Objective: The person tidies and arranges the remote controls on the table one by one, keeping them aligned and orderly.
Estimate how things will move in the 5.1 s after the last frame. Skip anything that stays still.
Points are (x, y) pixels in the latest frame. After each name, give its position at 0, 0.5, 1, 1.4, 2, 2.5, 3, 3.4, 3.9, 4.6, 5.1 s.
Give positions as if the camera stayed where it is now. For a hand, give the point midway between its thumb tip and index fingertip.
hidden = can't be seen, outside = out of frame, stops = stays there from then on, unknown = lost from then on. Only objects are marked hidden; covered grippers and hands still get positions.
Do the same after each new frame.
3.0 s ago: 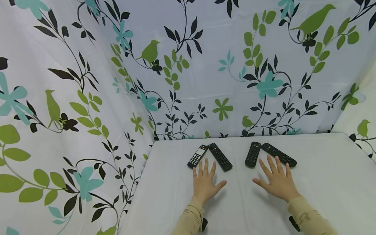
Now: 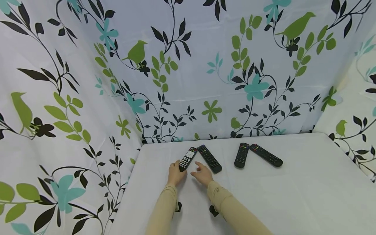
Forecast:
black remote with white buttons: (188, 159) (188, 158) (188, 159) (187, 161) (189, 163) (190, 166) (190, 170) (190, 172) stops
left hand: (180, 165) (181, 165) (182, 166) (183, 168) (184, 171) (185, 173) (184, 177) (184, 181) stops
right hand: (191, 166) (192, 165) (193, 165) (192, 166) (191, 170) (191, 173) (190, 176) (191, 179) stops

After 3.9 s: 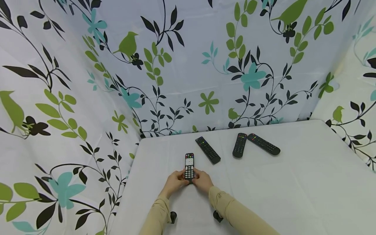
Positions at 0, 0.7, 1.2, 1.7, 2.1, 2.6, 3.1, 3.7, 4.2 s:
long rectangular black remote: (208, 150) (208, 150) (208, 150) (208, 150) (208, 150) (207, 150) (208, 151) (210, 153) (209, 158)
left hand: (184, 175) (184, 175) (183, 174) (188, 159) (200, 154) (204, 156) (205, 158) (205, 160) (203, 167)
right hand: (190, 173) (190, 174) (190, 173) (196, 160) (211, 147) (213, 150) (214, 155) (214, 159) (212, 165)

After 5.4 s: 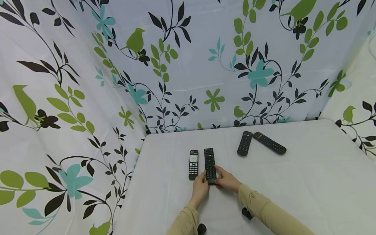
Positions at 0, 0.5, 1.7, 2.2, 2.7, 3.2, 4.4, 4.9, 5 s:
short rounded black remote: (245, 144) (245, 144) (245, 144) (245, 144) (245, 143) (244, 144) (240, 149) (238, 153) (237, 154)
left hand: (203, 175) (202, 175) (222, 158) (230, 146) (232, 143) (232, 146) (233, 154) (230, 158) (230, 159)
right hand: (212, 174) (212, 174) (232, 156) (244, 146) (247, 144) (248, 146) (242, 154) (240, 157) (239, 158)

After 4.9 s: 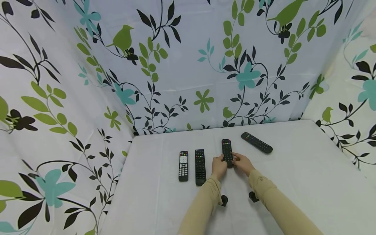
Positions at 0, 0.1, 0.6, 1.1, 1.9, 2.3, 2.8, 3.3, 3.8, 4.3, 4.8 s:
short rounded black remote: (227, 153) (227, 154) (224, 158) (221, 162) stops
left hand: (220, 158) (220, 159) (218, 164) (215, 169) (215, 167) (216, 168) (219, 169) (231, 160) (233, 155) (232, 154) (239, 156)
right hand: (229, 157) (228, 158) (226, 163) (224, 166) (224, 166) (224, 165) (229, 166) (246, 154) (262, 143) (264, 142) (259, 147)

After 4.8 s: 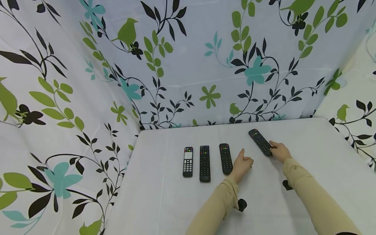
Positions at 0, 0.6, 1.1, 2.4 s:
long rounded black remote: (261, 143) (255, 150) (252, 154) hidden
right hand: (267, 145) (258, 152) (253, 157) unknown

